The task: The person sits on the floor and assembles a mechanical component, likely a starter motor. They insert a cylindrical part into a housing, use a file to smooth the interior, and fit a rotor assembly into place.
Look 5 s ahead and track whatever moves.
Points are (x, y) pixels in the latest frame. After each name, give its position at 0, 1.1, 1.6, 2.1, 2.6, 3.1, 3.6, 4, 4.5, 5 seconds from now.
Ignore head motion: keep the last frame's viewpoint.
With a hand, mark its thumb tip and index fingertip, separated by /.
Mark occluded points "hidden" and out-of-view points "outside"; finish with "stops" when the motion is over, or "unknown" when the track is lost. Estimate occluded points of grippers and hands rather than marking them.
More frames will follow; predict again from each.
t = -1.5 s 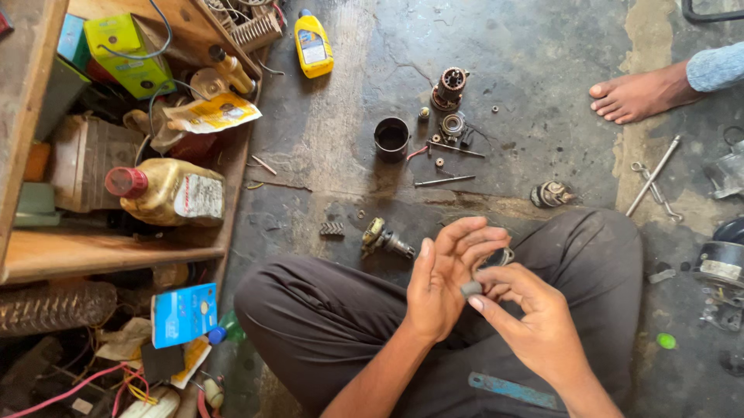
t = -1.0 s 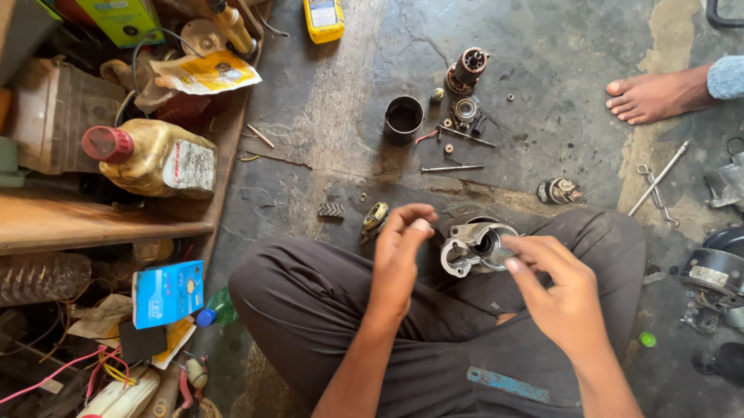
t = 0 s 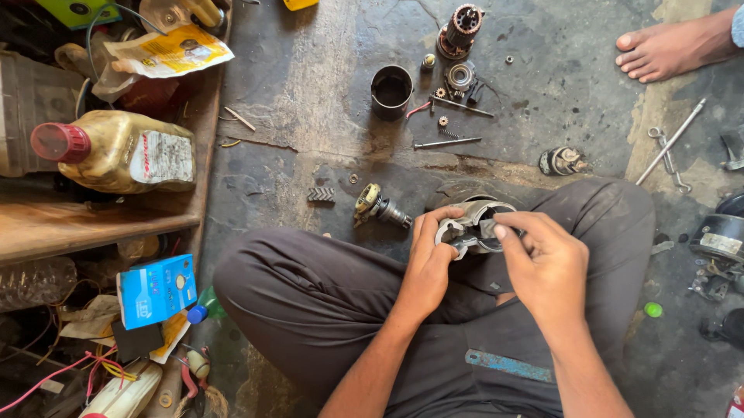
small grey rubber piece: (487, 229) (470, 228) (463, 231) (467, 230) (468, 231) (472, 233) (493, 232) (483, 235) (475, 241) (469, 237)
left hand: (448, 250)/(457, 215) (460, 239)/(459, 218) (459, 240)/(457, 224) (460, 240)/(458, 224) (458, 241)/(458, 225) (460, 242)/(459, 226) (453, 246)/(458, 225) (454, 247)/(457, 224) (447, 245)/(462, 224) (457, 242)/(461, 225)
right hand: (499, 228)/(502, 214) (478, 234)/(479, 224) (475, 237)/(477, 234) (474, 238)/(477, 241) (475, 234)/(482, 233) (480, 238)/(476, 227) (510, 238)/(510, 227) (496, 235)/(496, 234) (483, 242)/(490, 239) (476, 246)/(485, 242)

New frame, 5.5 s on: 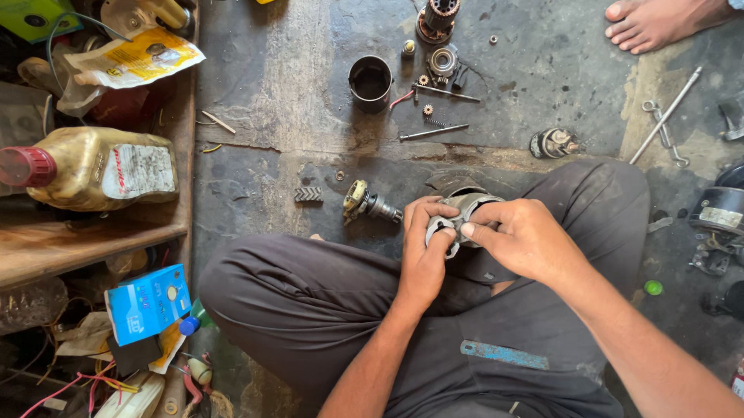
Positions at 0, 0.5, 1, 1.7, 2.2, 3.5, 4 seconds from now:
silver starter motor housing: (463, 217) (457, 215) (460, 216) (459, 216) (458, 215) (453, 221) (448, 237)
left hand: (448, 233)/(452, 215) (446, 233)/(449, 217) (451, 237)/(452, 216) (447, 235)/(452, 216) (445, 229)/(449, 214) (432, 233)/(429, 195) (434, 233)/(426, 183)
right hand: (468, 232)/(468, 229) (464, 229)/(469, 228) (468, 229)/(474, 237) (468, 229)/(477, 236) (467, 222)/(492, 225) (469, 228)/(432, 198) (445, 238)/(436, 219)

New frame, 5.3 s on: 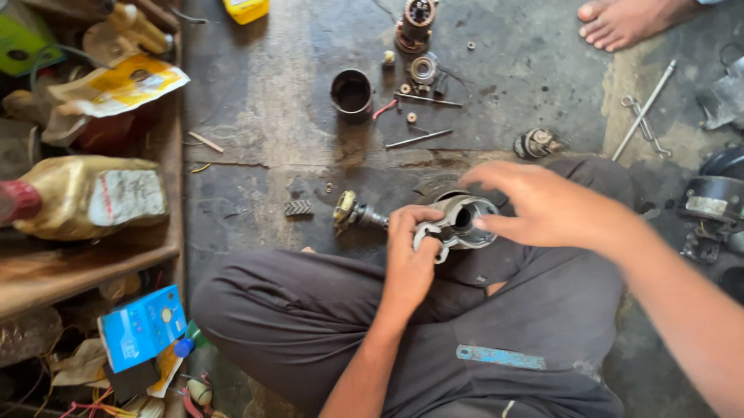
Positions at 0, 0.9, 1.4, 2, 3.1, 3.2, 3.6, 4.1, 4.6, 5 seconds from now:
silver starter motor housing: (456, 224) (462, 220) (454, 221) (461, 211) (464, 218) (469, 220) (469, 220) (469, 220) (469, 220) (507, 229)
drive shaft assembly with yellowish ring gear: (357, 214) (357, 214) (357, 214) (357, 214) (357, 214) (357, 214) (357, 214) (362, 207) (467, 283) (540, 259)
left hand: (430, 240)/(436, 218) (438, 231)/(440, 215) (439, 228)/(439, 214) (441, 222)/(440, 207) (425, 234)/(429, 212) (384, 230)/(391, 208) (344, 215)/(337, 172) (350, 219)/(352, 195) (413, 311)/(442, 257) (514, 270)/(550, 224)
right hand: (482, 229)/(466, 183) (465, 227)/(456, 193) (460, 225)/(462, 194) (512, 220)/(514, 176) (510, 270)/(517, 203) (542, 270)/(549, 246) (564, 279)/(596, 226) (496, 321)/(511, 263) (579, 361)/(610, 277) (516, 290)/(546, 166)

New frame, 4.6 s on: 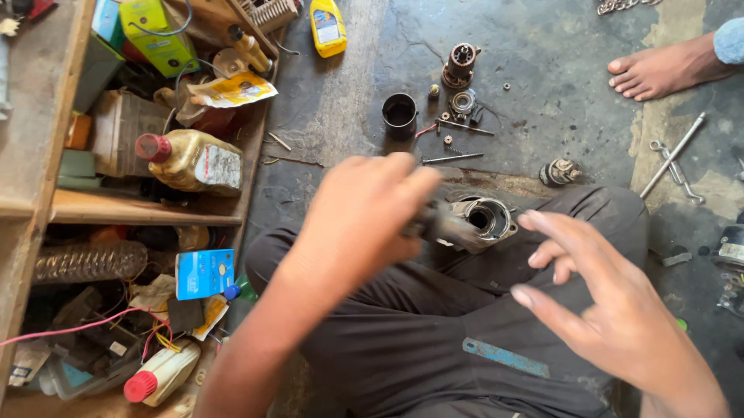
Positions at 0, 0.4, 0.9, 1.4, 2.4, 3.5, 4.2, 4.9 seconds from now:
silver starter motor housing: (484, 221) (508, 231) (499, 226) (485, 233) (460, 228) (475, 231) (482, 233) (484, 233)
drive shaft assembly with yellowish ring gear: (437, 222) (503, 221) (499, 211) (481, 221) (470, 223) (474, 219) (478, 222) (483, 222)
left hand: (399, 244)/(418, 194) (486, 233)/(507, 189) (482, 232)/(502, 181) (462, 247)/(487, 190) (416, 221)/(419, 198) (447, 226)/(439, 203) (492, 243)/(519, 193) (484, 249)/(514, 186)
right hand: (523, 297)/(536, 216) (489, 252)/(509, 150) (491, 237)/(500, 177) (491, 245)/(487, 198) (470, 256)/(469, 201) (499, 264)/(496, 231) (513, 250)/(503, 232) (524, 260)/(516, 233)

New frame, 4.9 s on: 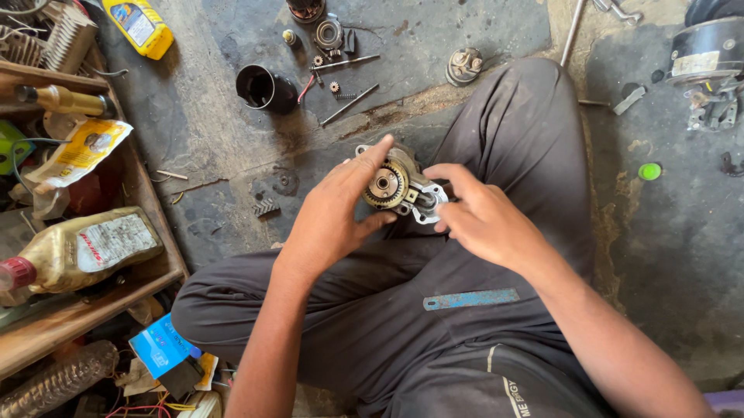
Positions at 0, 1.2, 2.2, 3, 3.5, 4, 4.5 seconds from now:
silver starter motor housing: (403, 187) (388, 190) stops
drive shaft assembly with yellowish ring gear: (386, 185) (344, 278) (227, 327) (228, 205) (236, 191) stops
blue hacksaw blade: (471, 300) (471, 300) (471, 300) (471, 307) (466, 244) (456, 201) (382, 202)
grey treaded rubber block: (266, 208) (266, 208) (266, 208) (266, 208) (275, 206) (287, 203) (339, 231)
left hand: (391, 222)/(388, 140) (368, 297)/(304, 215) (321, 283)/(312, 237) (261, 162)/(267, 164) (272, 221)/(258, 192) (298, 211)/(284, 196) (356, 240)/(337, 212)
right hand: (445, 208)/(430, 178) (462, 245)/(455, 244) (347, 274)/(356, 268) (490, 322)/(477, 299) (476, 260)/(472, 250) (454, 256)/(459, 208) (388, 252)/(391, 195)

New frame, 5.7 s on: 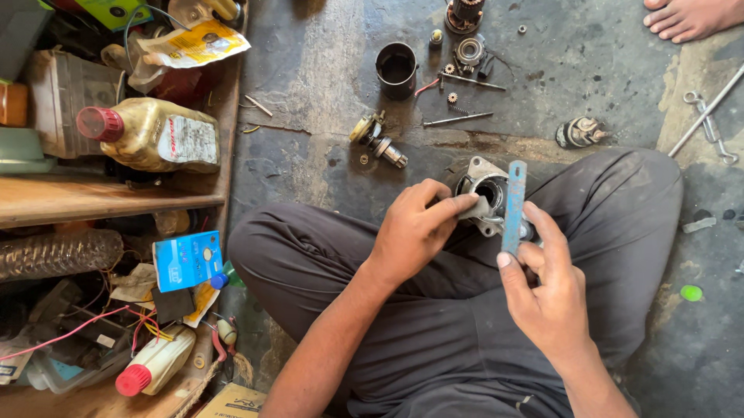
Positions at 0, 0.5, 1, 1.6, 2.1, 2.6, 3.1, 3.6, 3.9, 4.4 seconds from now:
blue hacksaw blade: (513, 210) (488, 208) (479, 187) (477, 178) (476, 173) (473, 202) (489, 249) (484, 196) (470, 180) (472, 185)
grey treaded rubber block: (474, 209) (470, 208) (469, 207) (464, 200) (463, 198) (466, 198) (469, 204) (467, 206) (458, 204) (464, 200)
left hand: (455, 217)/(473, 196) (467, 226)/(458, 183) (467, 222)/(468, 191) (463, 220)/(463, 190) (465, 217)/(462, 189) (466, 215)/(461, 188) (467, 218)/(462, 193) (470, 219)/(463, 194) (464, 220)/(459, 194) (469, 215)/(461, 192)
right hand: (506, 255)/(532, 207) (484, 252)/(501, 203) (476, 234)/(493, 187) (475, 223)/(488, 176) (475, 219)/(487, 174) (473, 246)/(484, 203) (494, 293)/(509, 255) (486, 241)/(508, 199) (477, 225)/(482, 186) (475, 234)/(480, 194)

